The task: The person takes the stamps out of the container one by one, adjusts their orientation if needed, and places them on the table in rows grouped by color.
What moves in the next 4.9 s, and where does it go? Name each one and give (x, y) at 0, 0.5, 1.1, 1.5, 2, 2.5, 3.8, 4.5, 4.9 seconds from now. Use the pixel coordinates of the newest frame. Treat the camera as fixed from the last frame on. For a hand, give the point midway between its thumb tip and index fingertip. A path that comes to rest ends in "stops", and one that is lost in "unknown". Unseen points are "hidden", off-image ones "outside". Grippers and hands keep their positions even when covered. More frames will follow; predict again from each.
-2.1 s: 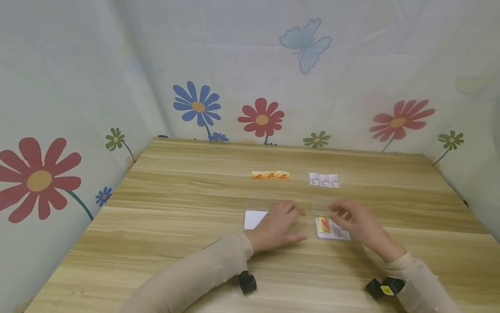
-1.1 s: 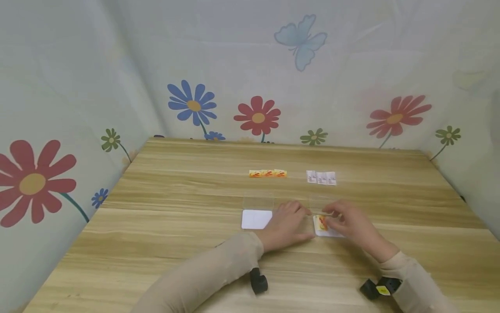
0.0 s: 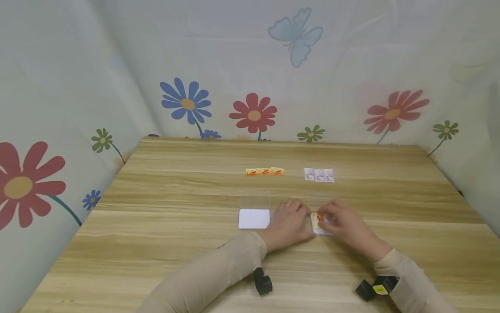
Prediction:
yellow and red stamp: (320, 219) (319, 219) (319, 220) (319, 221) (320, 221) (322, 223) (330, 218) (331, 209) (333, 197)
right hand: (312, 216) (312, 217) (313, 217) (313, 215) (313, 215) (316, 216) (326, 211) (330, 202) (332, 191)

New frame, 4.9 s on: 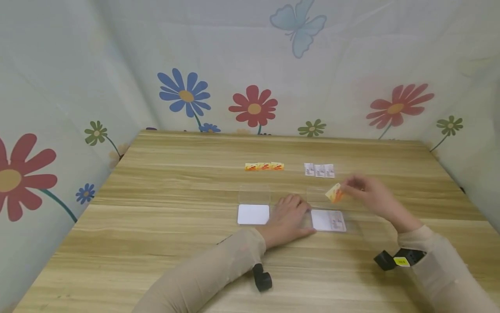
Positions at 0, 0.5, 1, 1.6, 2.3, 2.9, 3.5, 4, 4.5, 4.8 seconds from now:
yellow and red stamp: (334, 193) (333, 181) (327, 175) (322, 165) (313, 160) (307, 159) (301, 162) (295, 165) stops
right hand: (333, 188) (332, 176) (326, 169) (320, 160) (313, 156) (306, 156) (301, 159) (294, 162) stops

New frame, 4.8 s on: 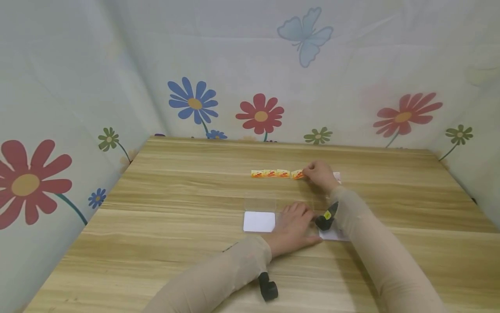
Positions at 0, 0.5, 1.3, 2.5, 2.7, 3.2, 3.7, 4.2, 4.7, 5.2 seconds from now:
right hand: (299, 173) (299, 173) (299, 175) (307, 170) (308, 169) (313, 171) (318, 175) (325, 179) (329, 184) (333, 189)

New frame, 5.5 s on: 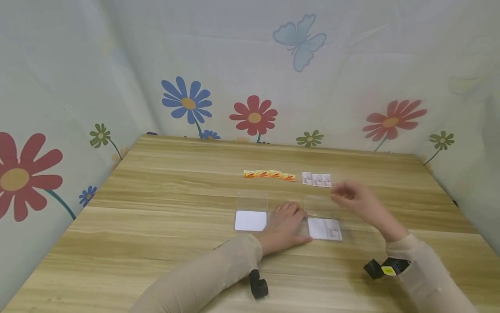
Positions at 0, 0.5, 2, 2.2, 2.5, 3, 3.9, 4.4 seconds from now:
right hand: (324, 193) (326, 199) (327, 221) (326, 222) (327, 221) stops

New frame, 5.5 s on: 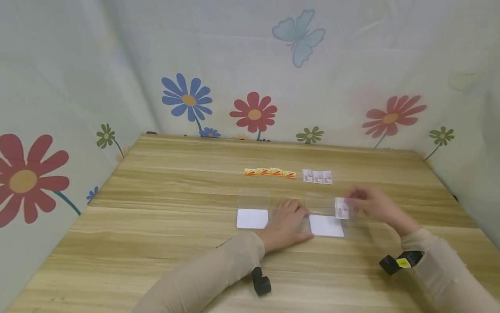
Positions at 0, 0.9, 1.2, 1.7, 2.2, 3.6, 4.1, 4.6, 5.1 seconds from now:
pale pink stamp: (342, 208) (346, 190) (344, 186) (345, 180) (346, 177) (342, 176) (338, 177) stops
right hand: (337, 198) (341, 181) (339, 177) (341, 173) (341, 170) (337, 169) (333, 170) stops

